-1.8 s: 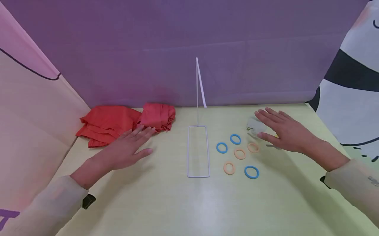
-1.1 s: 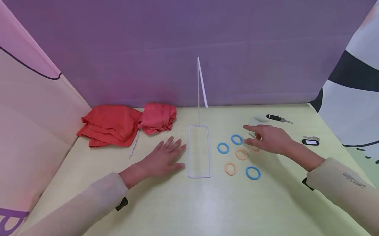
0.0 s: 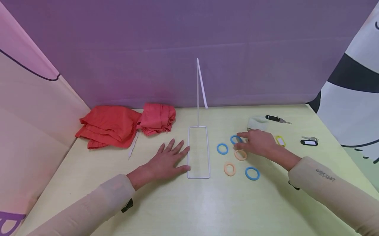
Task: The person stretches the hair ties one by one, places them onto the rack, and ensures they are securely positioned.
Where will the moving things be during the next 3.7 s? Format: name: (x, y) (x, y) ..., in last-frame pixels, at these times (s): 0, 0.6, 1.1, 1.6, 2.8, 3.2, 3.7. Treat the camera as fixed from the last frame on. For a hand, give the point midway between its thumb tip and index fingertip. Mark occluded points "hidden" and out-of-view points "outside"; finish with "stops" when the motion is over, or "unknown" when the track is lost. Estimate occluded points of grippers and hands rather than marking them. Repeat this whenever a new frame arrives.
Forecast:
blue hair tie: (236, 140) (236, 140) (236, 139) (237, 136) (214, 114) (210, 103) (206, 83)
right hand: (229, 139) (229, 139) (229, 140) (230, 136) (207, 114) (205, 103) (201, 84)

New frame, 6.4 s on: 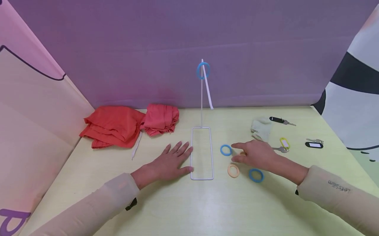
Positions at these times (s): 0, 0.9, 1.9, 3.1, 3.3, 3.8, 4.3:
blue hair tie: (226, 150) (226, 149) (228, 130) (219, 113) (215, 107) (211, 95) (208, 82)
right hand: (226, 152) (219, 149) (221, 132) (212, 113) (208, 107) (207, 95) (205, 82)

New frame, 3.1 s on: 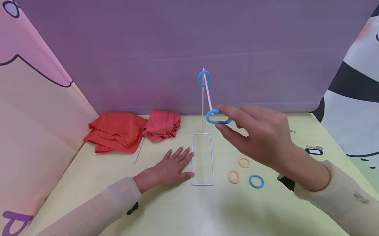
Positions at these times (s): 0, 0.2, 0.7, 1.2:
blue hair tie: (219, 117) (214, 112) (211, 100) (209, 88)
right hand: (212, 118) (209, 112) (207, 100) (206, 89)

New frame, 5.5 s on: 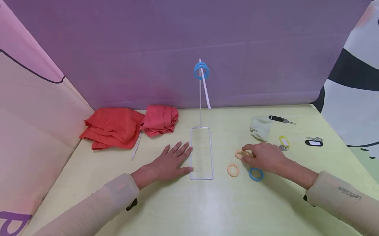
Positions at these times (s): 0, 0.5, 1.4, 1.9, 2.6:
orange hair tie: (242, 154) (237, 132) (219, 116) (213, 103) (206, 82)
right hand: (236, 154) (231, 135) (214, 117) (209, 103) (203, 83)

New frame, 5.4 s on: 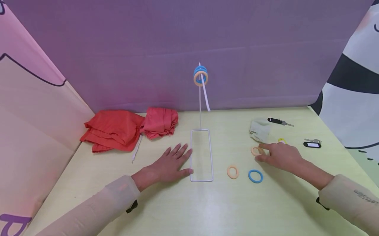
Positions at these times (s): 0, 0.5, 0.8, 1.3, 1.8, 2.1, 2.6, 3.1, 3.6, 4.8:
orange hair tie: (256, 151) (256, 151) (256, 151) (254, 151) (247, 138) (238, 130) (226, 123) (219, 120) (211, 108) (205, 83)
right hand: (250, 151) (247, 152) (247, 151) (245, 150) (239, 139) (230, 131) (216, 123) (210, 120) (204, 108) (200, 84)

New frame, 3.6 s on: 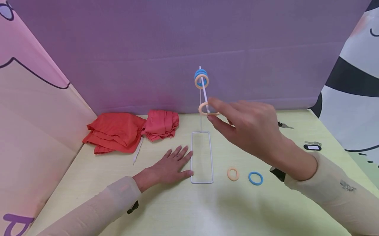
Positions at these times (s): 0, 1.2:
orange hair tie: (210, 109) (205, 86)
right hand: (203, 110) (200, 87)

